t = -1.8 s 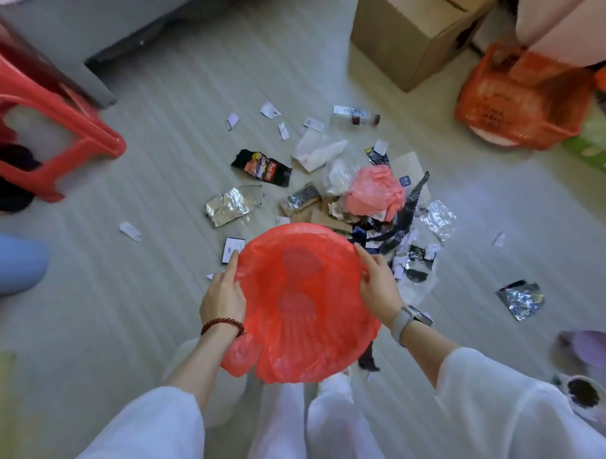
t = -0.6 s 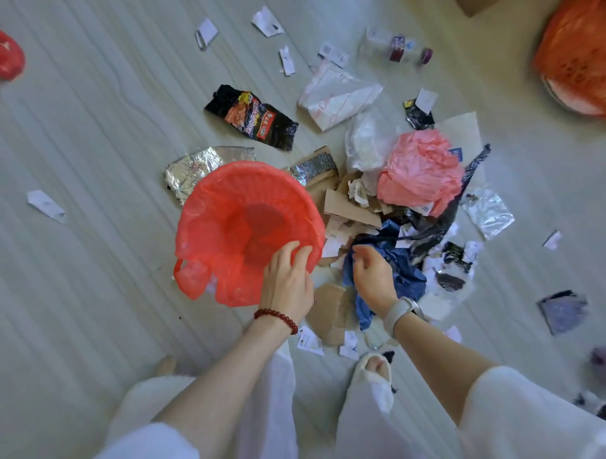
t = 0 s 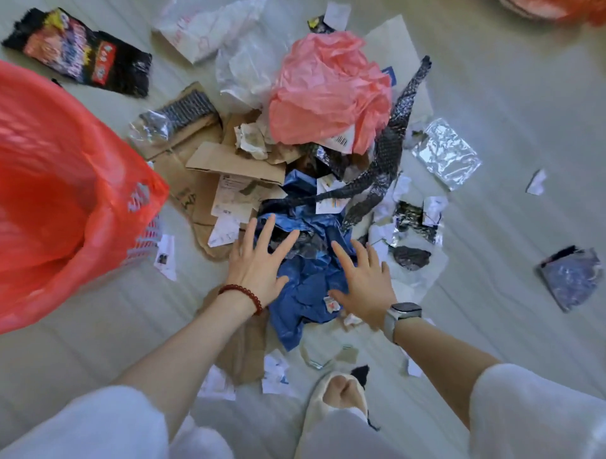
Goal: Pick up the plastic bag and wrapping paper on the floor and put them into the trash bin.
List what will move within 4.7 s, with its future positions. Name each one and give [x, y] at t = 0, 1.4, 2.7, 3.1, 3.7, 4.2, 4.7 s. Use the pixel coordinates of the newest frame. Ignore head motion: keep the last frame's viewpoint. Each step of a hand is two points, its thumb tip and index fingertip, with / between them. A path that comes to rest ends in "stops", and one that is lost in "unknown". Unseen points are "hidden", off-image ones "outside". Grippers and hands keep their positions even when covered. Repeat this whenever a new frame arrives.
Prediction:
blue plastic bag: [305, 270] [276, 275] [254, 250] [251, 249] [55, 96] [22, 242] outside
long black bubble wrap strip: [386, 151] [386, 151] [353, 190] [337, 227] [213, 148] outside [31, 215]
left hand: [288, 270]/[295, 225] [261, 240]/[302, 220] [265, 227]/[261, 215] [263, 228]/[259, 212] [81, 52]/[37, 18] [45, 234]/[24, 165] outside
right hand: [327, 287]/[334, 239] [294, 235]/[291, 206] [328, 234]/[339, 197] [342, 235]/[339, 224] [247, 36]/outside outside outside

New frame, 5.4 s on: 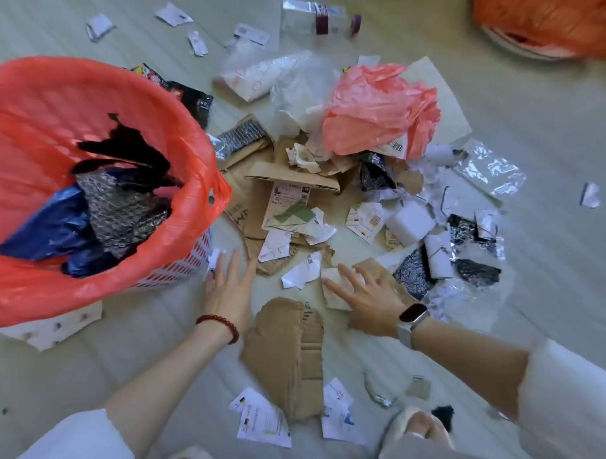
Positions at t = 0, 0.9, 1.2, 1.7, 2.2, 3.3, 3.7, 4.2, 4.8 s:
white and brown wrapping paper: [355, 282] [335, 287] [363, 267] [361, 275] [317, 249] [323, 86] [64, 125] [136, 182] [136, 182]
green and white paper scrap: [294, 218] [294, 218] [310, 216] [296, 239] [272, 265] [241, 120] [129, 165] [12, 213] hidden
torn white paper scrap: [319, 230] [319, 230] [319, 230] [319, 230] [310, 238] [271, 57] [171, 102] [49, 157] hidden
folded white paper scrap: [275, 245] [280, 241] [276, 254] [268, 277] [260, 299] [232, 304] stops
torn brown cardboard piece: [286, 355] [286, 355] [286, 355] [286, 355] [286, 355] [286, 355] [286, 355] [286, 355] [313, 343]
left hand: [244, 290]/[253, 251] [257, 264]/[275, 243] [302, 249]/[312, 219] [285, 249]/[297, 246] [276, 277]/[274, 247] [222, 130]/[254, 91] [20, 149]/outside [244, 167]/[261, 147] [307, 387]/[323, 348]
right hand: [349, 318]/[325, 273] [341, 289]/[336, 279] [359, 264]/[354, 255] [359, 272]/[355, 266] [313, 257]/[315, 222] [301, 87]/[303, 107] [51, 114]/[67, 84] [275, 129]/[266, 124] [362, 423]/[387, 376]

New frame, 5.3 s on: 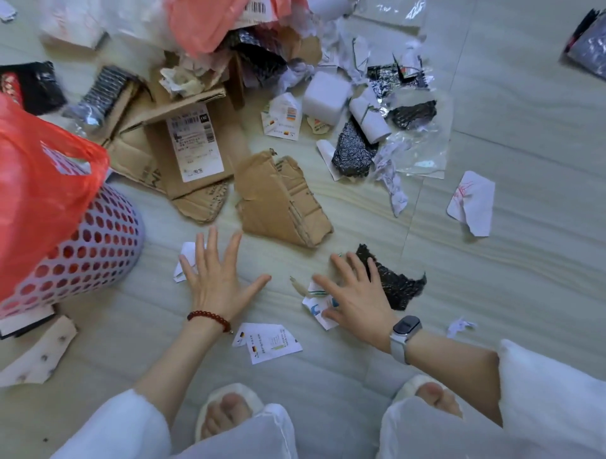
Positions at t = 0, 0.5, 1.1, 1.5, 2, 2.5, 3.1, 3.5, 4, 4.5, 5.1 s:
folded white paper scrap: [187, 261] [258, 286] [273, 318] [264, 285] hidden hidden hidden hidden hidden hidden hidden
white printed label: [268, 342] [274, 345] [298, 311] [314, 288] [392, 273] [378, 237] outside outside outside hidden hidden
white paper scrap with blue print: [321, 306] [316, 300] [319, 312] [342, 307] [459, 345] [418, 280] outside outside hidden hidden hidden
small jagged black wrap scrap: [393, 281] [369, 355] hidden hidden hidden [493, 349] [32, 157] outside hidden hidden hidden
white paper with red mark: [472, 203] [472, 203] [472, 203] [472, 203] [472, 203] [472, 203] hidden hidden hidden [471, 194] [453, 192]
left hand: [267, 271]/[235, 230] [282, 342]/[280, 278] [258, 321]/[273, 309] [300, 289]/[319, 277] [371, 271]/[404, 267] [357, 249]/[390, 226] outside outside outside [364, 203]/[376, 175] [401, 204]/[397, 188]
right hand: [329, 328]/[322, 286] [335, 323]/[324, 297] [329, 311]/[313, 301] [351, 309]/[342, 302] [467, 340]/[449, 326] [446, 285]/[432, 276] outside outside outside [434, 216]/[460, 172] [471, 204]/[463, 199]

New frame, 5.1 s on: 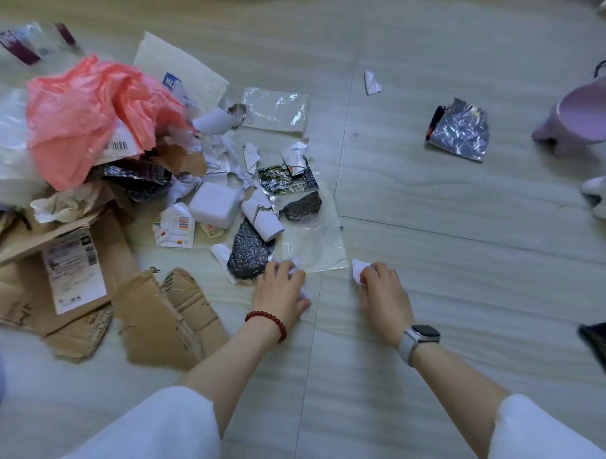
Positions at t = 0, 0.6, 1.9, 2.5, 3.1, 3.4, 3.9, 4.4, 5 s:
white paper with red mark: [361, 272] [378, 254] [321, 235] hidden hidden hidden hidden hidden hidden
translucent plastic pouch: [314, 235] [314, 235] [308, 257] [318, 236] [305, 249] [314, 253] [317, 251] outside outside
small dark bubble wrap scrap: [302, 207] [303, 231] hidden hidden hidden hidden hidden hidden hidden
black bubble wrap piece: [250, 251] [250, 251] [250, 251] [246, 249] [246, 266] [271, 256] [267, 243] outside hidden
white paper roll: [262, 217] [262, 217] [262, 217] [262, 217] [251, 239] [255, 232] [248, 219] outside hidden
black and silver foil wrapper: [287, 179] [287, 179] [287, 179] [287, 179] [306, 208] [338, 219] [318, 210] outside outside
left hand: [304, 298]/[300, 280] [335, 277]/[329, 239] [270, 277]/[282, 263] [233, 279]/[241, 259] [224, 299]/[257, 253] [246, 266]/[273, 248] [243, 260]/[262, 236] outside outside
right hand: [372, 288]/[364, 283] [378, 253]/[377, 241] [328, 243]/[318, 221] [332, 217]/[335, 217] [327, 250]/[320, 239] [339, 241]/[331, 230] [341, 234]/[332, 210] outside outside

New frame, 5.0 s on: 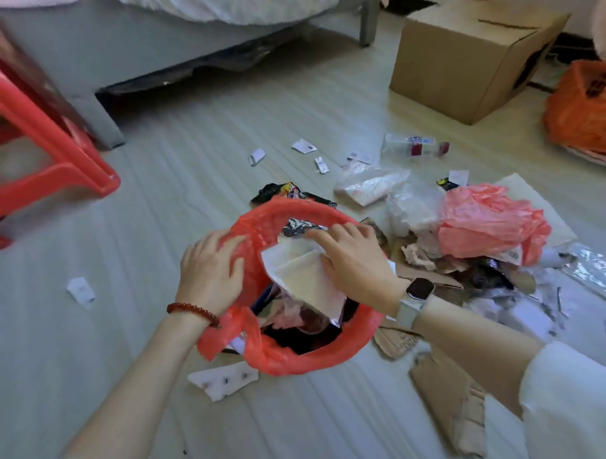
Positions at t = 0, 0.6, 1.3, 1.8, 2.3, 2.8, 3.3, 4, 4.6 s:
red-lined trash bin: [298, 284] [329, 285] [352, 247] [355, 230] stops
translucent plastic pouch: [305, 274] [330, 327] [346, 249] stops
black and silver foil wrapper: [303, 228] [308, 268] [325, 221] stops
white card with black border: hidden [224, 322] [224, 322] [224, 322] [235, 328] [248, 331] [274, 327] [294, 358] [235, 335]
white patterned paper strip: [223, 380] [223, 380] [223, 380] [223, 380] [239, 389] [217, 323] [261, 297] [212, 326] [163, 357]
silver foil wrapper: hidden [234, 252] [234, 252] [234, 252] [234, 252] [234, 252] [245, 250] [261, 308] [161, 318]
left hand: [240, 254]/[240, 233] [232, 275]/[235, 241] [278, 255]/[268, 230] [250, 324]/[245, 308] [230, 393]/[222, 379] [194, 333]/[196, 336] [258, 298]/[250, 257] [234, 337]/[238, 336] [137, 378]/[141, 358]
right hand: [327, 260]/[306, 239] [300, 325]/[283, 294] [339, 316]/[323, 301] [323, 316]/[302, 289] [260, 345]/[227, 325] [270, 348]/[264, 333] [281, 323]/[285, 320] [303, 353]/[311, 353] [233, 324]/[230, 316]

